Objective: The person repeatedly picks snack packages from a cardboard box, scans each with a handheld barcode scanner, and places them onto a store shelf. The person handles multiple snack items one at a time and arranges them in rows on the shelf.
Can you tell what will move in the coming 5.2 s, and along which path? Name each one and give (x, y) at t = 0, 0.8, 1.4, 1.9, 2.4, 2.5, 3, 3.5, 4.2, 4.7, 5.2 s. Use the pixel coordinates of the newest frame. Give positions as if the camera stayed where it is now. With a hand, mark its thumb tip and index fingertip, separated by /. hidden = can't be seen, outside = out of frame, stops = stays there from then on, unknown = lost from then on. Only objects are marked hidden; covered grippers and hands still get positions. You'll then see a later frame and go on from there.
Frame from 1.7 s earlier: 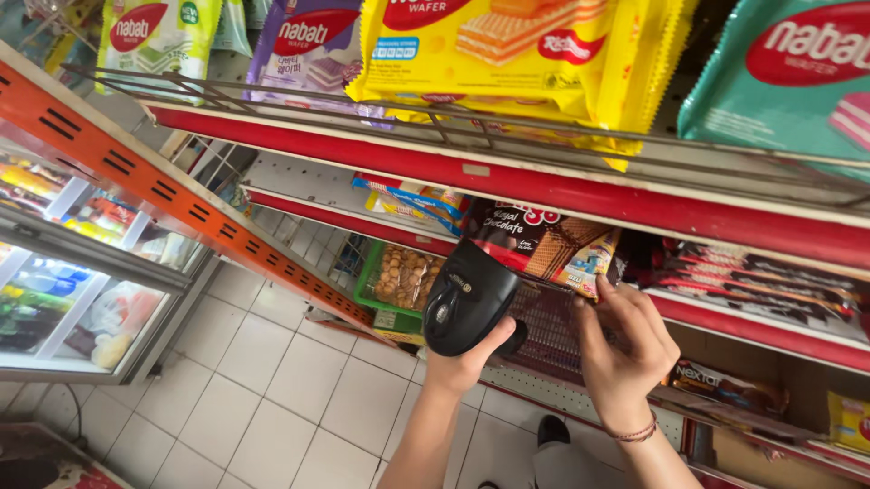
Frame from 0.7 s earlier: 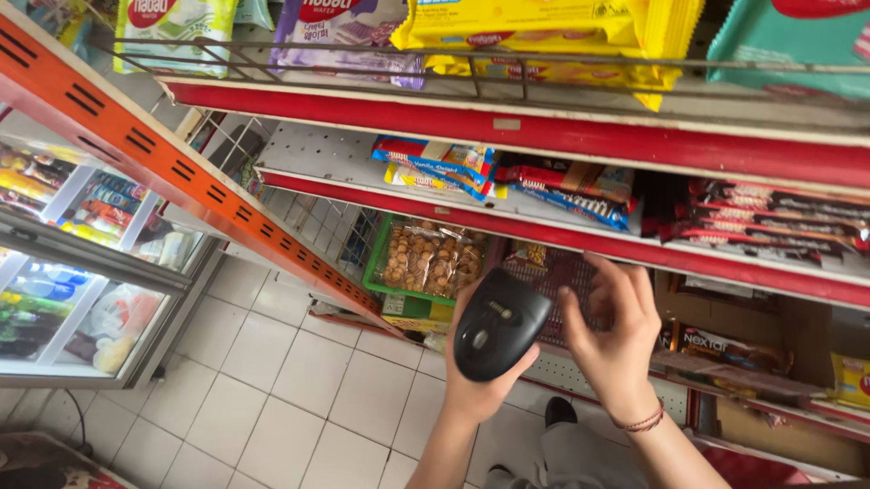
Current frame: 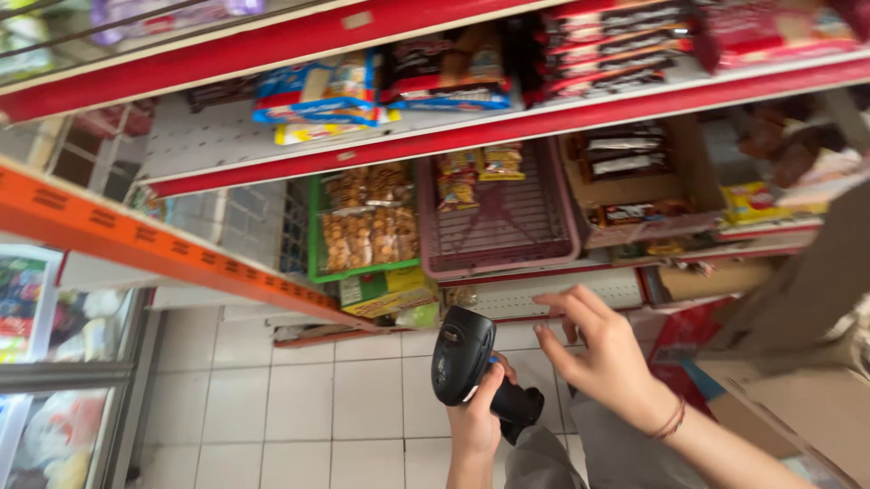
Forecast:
black handheld barcode scanner: (469, 360) outside outside outside outside outside outside outside outside (423, 440) (457, 382)
brown Tango chocolate wafer pack: hidden hidden hidden hidden outside outside outside outside (429, 448) (436, 359) (482, 225)
left hand: (500, 367)/(493, 353) outside outside outside outside outside outside outside/(784, 460) outside/(454, 466) (476, 477)/(445, 380) (521, 388)/(428, 308)
right hand: (541, 330)/(537, 299) outside (858, 396)/(833, 334) (834, 394)/(837, 390) outside outside outside outside/(865, 296) (512, 388)/(491, 365) (507, 400)/(488, 398) (529, 271)/(519, 220)

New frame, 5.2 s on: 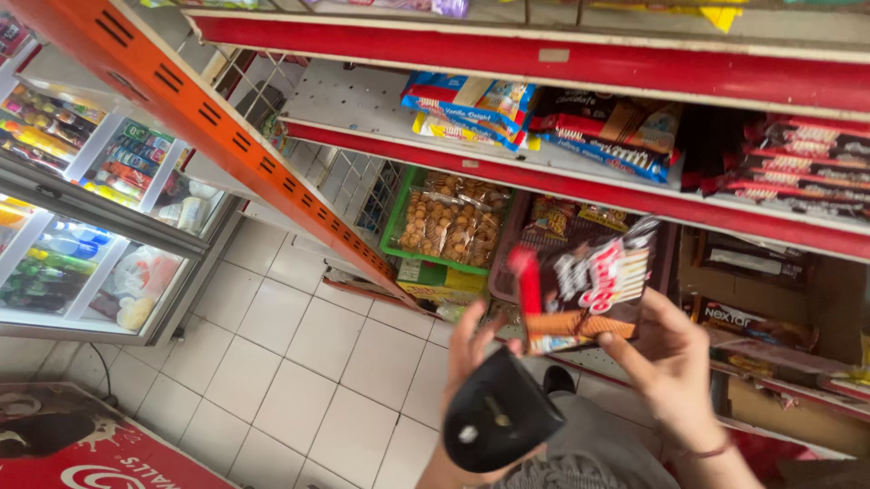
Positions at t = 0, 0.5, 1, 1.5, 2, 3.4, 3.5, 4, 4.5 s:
black handheld barcode scanner: (499, 412) (500, 343) (518, 236) (549, 193) (563, 192) (450, 399) (450, 409) (655, 483) outside
brown Tango chocolate wafer pack: (585, 288) (613, 267) (602, 161) (622, 142) (632, 112) stops
left hand: (555, 444)/(499, 334) (537, 375)/(503, 287) (556, 266)/(509, 187) (589, 225)/(524, 136) (603, 215)/(526, 140) (484, 421)/(480, 412) (486, 431)/(482, 424) outside outside
right hand: (601, 337)/(613, 286) (678, 278)/(697, 234) (642, 238)/(658, 222) (647, 220)/(657, 193) (613, 231)/(657, 180) (502, 408)/(509, 356) (504, 417)/(507, 366) outside outside

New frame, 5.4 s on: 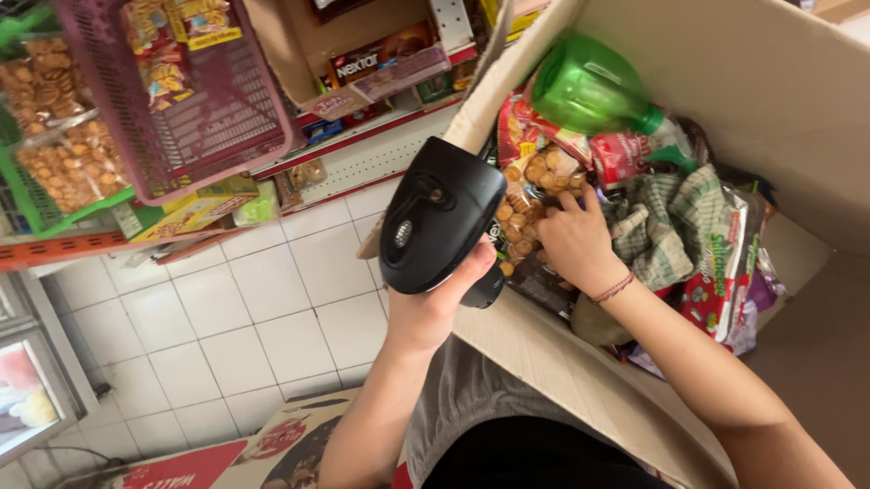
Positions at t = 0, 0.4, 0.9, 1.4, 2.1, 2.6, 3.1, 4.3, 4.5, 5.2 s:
black handheld barcode scanner: (440, 217) (455, 216) (454, 235) (376, 388) outside outside outside outside outside outside
brown Tango chocolate wafer pack: hidden hidden (568, 173) (528, 261) outside outside outside outside outside outside
left hand: (488, 251)/(480, 239) (501, 252)/(485, 230) (500, 265)/(484, 243) (433, 437)/(402, 360) outside outside outside outside outside outside
right hand: (540, 252)/(551, 234) (554, 256)/(561, 242) (575, 234)/(564, 221) (648, 184)/(648, 183) outside outside outside outside outside outside

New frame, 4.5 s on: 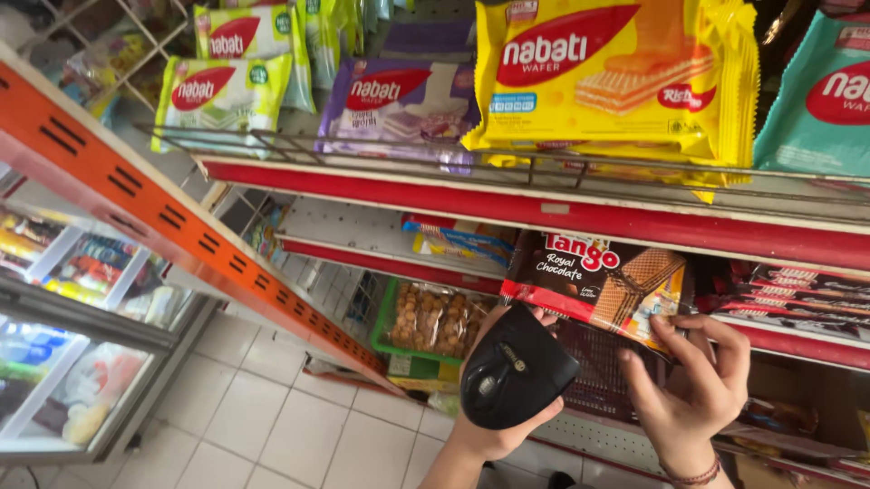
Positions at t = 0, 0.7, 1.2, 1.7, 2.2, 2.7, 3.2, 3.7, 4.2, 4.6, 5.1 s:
black handheld barcode scanner: (515, 369) (547, 313) (542, 304) (501, 377) (494, 398) outside outside outside outside outside outside
brown Tango chocolate wafer pack: (595, 283) (611, 253) (610, 233) stops
left hand: (559, 401)/(525, 307) (571, 355)/(539, 266) (567, 344)/(542, 258) (515, 396)/(516, 352) (511, 430)/(517, 388) outside outside outside outside outside outside
right hand: (630, 341)/(659, 319) (642, 290)/(650, 274) (619, 294)/(636, 268) (566, 353)/(575, 329) (599, 406)/(605, 379) outside outside outside outside outside outside

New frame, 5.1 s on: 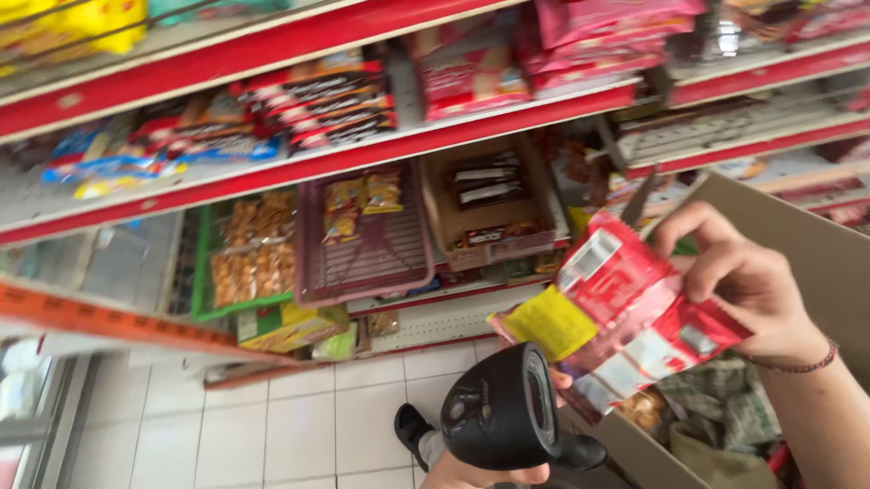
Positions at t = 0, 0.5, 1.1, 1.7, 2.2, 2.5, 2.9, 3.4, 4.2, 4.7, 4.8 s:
black handheld barcode scanner: (503, 407) (479, 432) (359, 431) (343, 351) (306, 396) (297, 384) (324, 370) (344, 379) (337, 347) (457, 286) (515, 283)
red and yellow Yumie snack packet: (625, 315) (477, 352) (259, 336) (140, 295) (162, 337) (198, 339) (292, 312) (341, 270) (340, 257) stops
left hand: (557, 473)/(552, 371) outside/(402, 412) (193, 460)/(147, 439) (113, 396)/(86, 375) (143, 411)/(152, 381) (158, 392)/(162, 364) (186, 371)/(184, 329) (247, 367)/(247, 358) (283, 339)/(290, 323) (433, 349)/(446, 323) (497, 350)/(504, 304)
right hand: (693, 307)/(693, 299) (495, 334)/(511, 323) (251, 365)/(236, 339) (112, 324)/(125, 285) (162, 355)/(147, 346) (243, 302)/(234, 286) (289, 328)/(296, 307) (347, 282)/(363, 258) (366, 311)/(369, 291) (548, 297)/(548, 279) (608, 275)/(606, 255)

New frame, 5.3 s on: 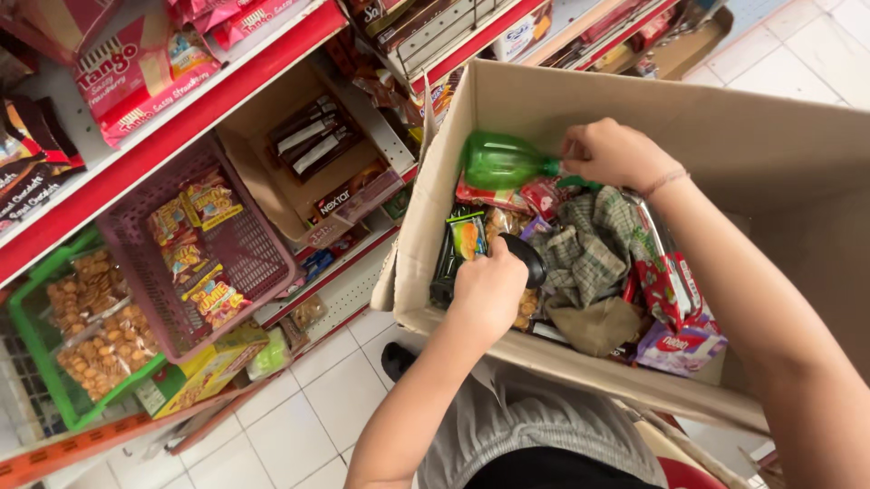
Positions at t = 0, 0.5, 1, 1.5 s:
black handheld barcode scanner: (511, 264) (493, 281) stops
large open cardboard box: (632, 238) (644, 235) (623, 242) (560, 292)
left hand: (499, 287)/(502, 268) (533, 319)/(514, 306) (543, 349)/(544, 353) (556, 409)/(558, 409)
right hand: (568, 164)/(572, 156) (592, 106)/(594, 76) (618, 104)/(607, 91) (542, 167)/(525, 162)

